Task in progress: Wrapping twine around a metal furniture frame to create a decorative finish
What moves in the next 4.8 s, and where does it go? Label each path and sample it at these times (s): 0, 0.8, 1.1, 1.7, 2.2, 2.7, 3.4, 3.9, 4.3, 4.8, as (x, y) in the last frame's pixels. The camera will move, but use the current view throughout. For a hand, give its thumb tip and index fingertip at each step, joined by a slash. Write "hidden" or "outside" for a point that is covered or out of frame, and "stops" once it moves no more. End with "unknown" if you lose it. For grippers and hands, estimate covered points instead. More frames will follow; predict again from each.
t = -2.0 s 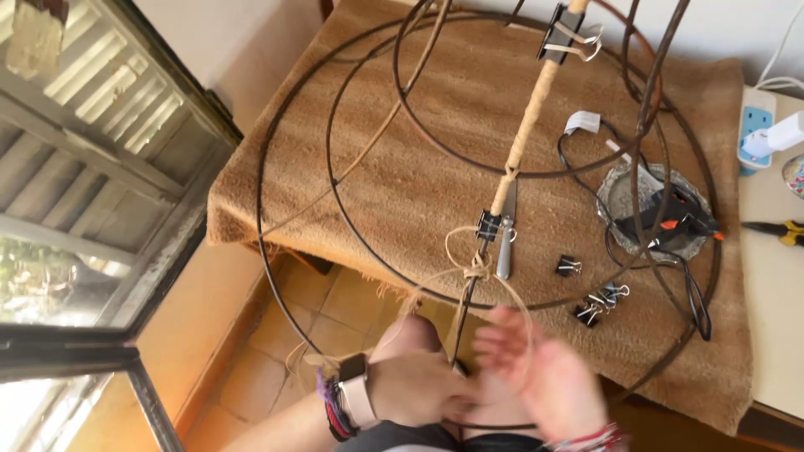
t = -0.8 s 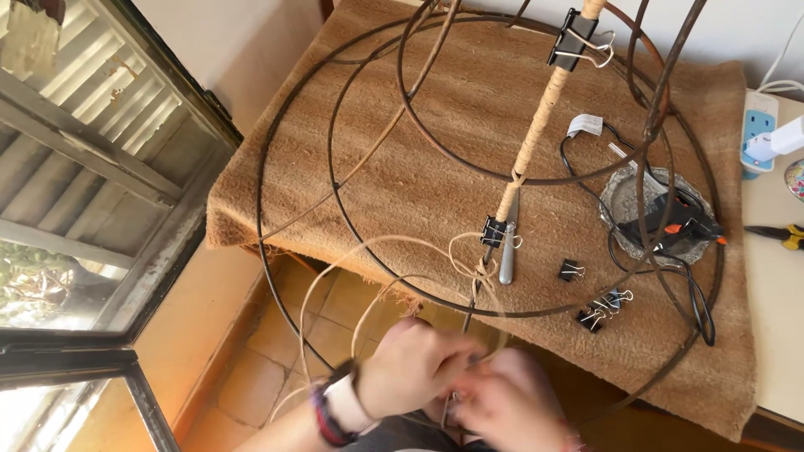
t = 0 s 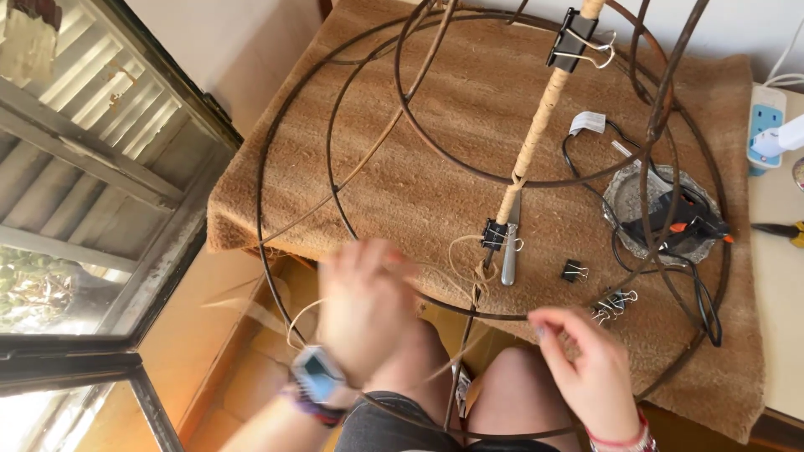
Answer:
tan twine strand: (482, 284) (500, 291) (493, 289) (499, 351) (496, 337) (487, 294) (478, 294) (474, 288) (478, 296) (488, 299)
left hand: (412, 291)/(418, 273) (434, 285)/(452, 286) (505, 369)/(507, 337) (457, 336)/(451, 337) (404, 312)/(409, 300) (417, 313)/(401, 306) (438, 361)/(455, 338) (368, 288)/(356, 291) (461, 310)/(463, 302) (402, 292)/(406, 291)
right hand: (540, 335)/(531, 323) (571, 336)/(570, 348) (514, 359)/(529, 364) (577, 353)/(582, 365) (604, 342)/(630, 388) (622, 341)/(628, 378) (538, 362)/(542, 360) (547, 360)/(529, 348) (484, 301)/(490, 299) (612, 317)/(628, 341)

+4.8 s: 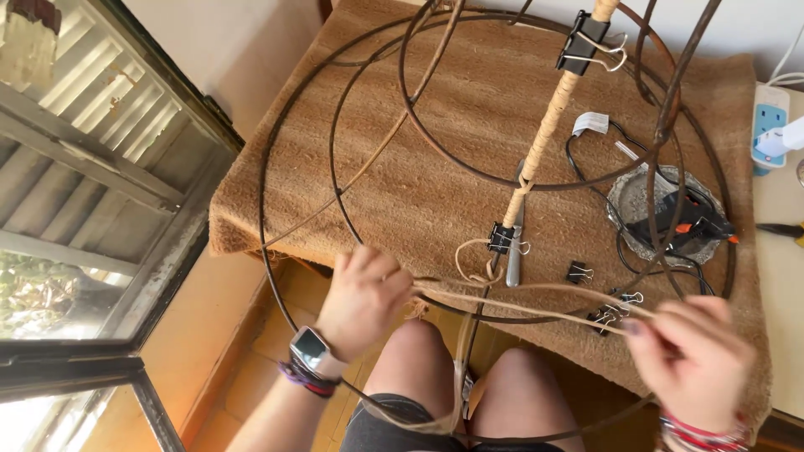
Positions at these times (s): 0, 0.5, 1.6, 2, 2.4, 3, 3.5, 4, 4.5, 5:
tan twine strand: (496, 301) (496, 322) (477, 314) (481, 318) (478, 319) (476, 321) (471, 317) (475, 322) (469, 305) (486, 318)
left hand: (409, 295)/(413, 293) (426, 316)/(423, 315) (436, 334)/(445, 325) (461, 350)/(478, 324) (456, 374)/(484, 348) (392, 305)/(399, 299) (373, 298)/(372, 295) (426, 363)/(432, 331) (486, 360)/(486, 338) (464, 344)/(466, 335)
right hand: (622, 320)/(637, 344) (617, 345)/(641, 383) (578, 348)/(594, 369) (543, 359)/(545, 366) (538, 369)/(543, 366) (578, 364)/(581, 363) (523, 366)/(525, 354) (528, 337)/(520, 316) (511, 355)/(525, 355) (572, 357)/(570, 364)

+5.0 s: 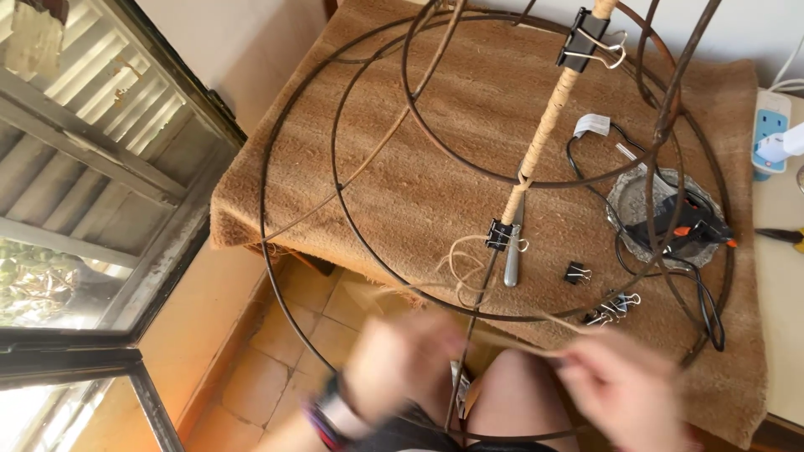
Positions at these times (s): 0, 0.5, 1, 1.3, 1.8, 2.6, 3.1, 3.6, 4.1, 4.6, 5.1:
tan twine strand: (484, 316) (482, 341) (480, 329) (470, 308) (456, 311) (488, 334) (481, 305) (477, 312) (471, 310) (468, 309) (477, 350)
left hand: (462, 341)/(464, 333) (441, 322)/(432, 332) (431, 308)/(421, 312) (505, 388)/(519, 346) (495, 374)/(514, 335) (419, 312)/(426, 279) (417, 441)/(499, 350) (413, 390)/(498, 359) (397, 291)/(371, 308) (353, 287)/(354, 276) (458, 335)/(471, 332)
right hand: (569, 356)/(566, 363) (566, 357)/(576, 369) (584, 353)/(599, 374) (526, 369)/(529, 369) (519, 363)/(547, 383) (543, 372)/(550, 366) (532, 372)/(535, 366) (514, 370)/(525, 365) (571, 347)/(575, 343) (550, 351)/(543, 337) (497, 356)/(503, 349)

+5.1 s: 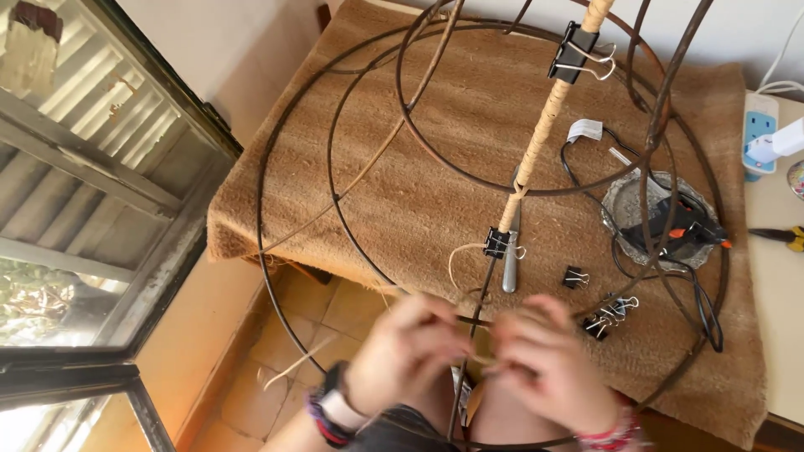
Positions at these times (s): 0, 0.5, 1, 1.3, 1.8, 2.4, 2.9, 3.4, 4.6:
tan twine strand: (477, 358) (503, 350) (483, 346) (490, 334) (483, 378) (488, 369) (500, 352) (495, 346) (492, 338)
left hand: (458, 344)/(471, 340) (500, 337)/(486, 298) (448, 339)/(444, 338) (445, 343)/(478, 313) (447, 388)/(476, 362) (466, 402)/(468, 386) (498, 385)/(503, 363) (510, 381)/(523, 406) (428, 438)/(411, 439)
right hand: (498, 364)/(504, 356) (521, 349)/(536, 356) (528, 363)/(539, 359) (529, 357)/(530, 354) (532, 352)/(529, 337) (526, 355)/(525, 333) (542, 353)/(530, 364) (524, 413)/(503, 403) (639, 357)/(640, 375)

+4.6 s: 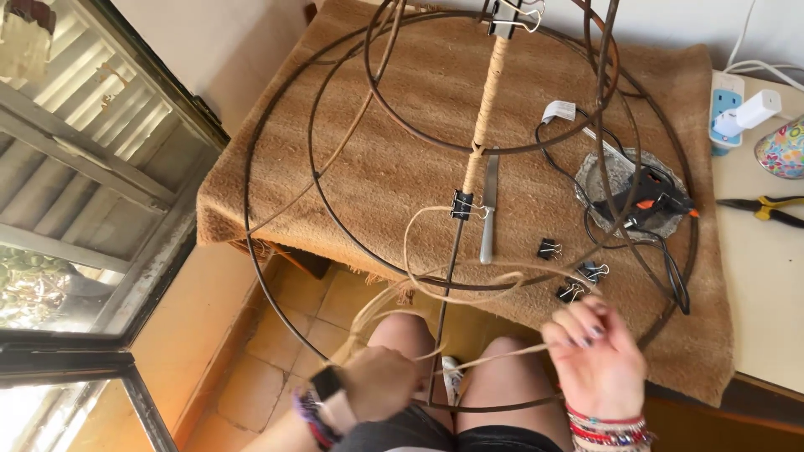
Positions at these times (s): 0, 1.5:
tan twine strand: (465, 299) (448, 284)
left hand: (408, 399)/(391, 401) (397, 338)/(400, 346)
right hand: (597, 305)/(596, 319) (483, 347)/(465, 320)

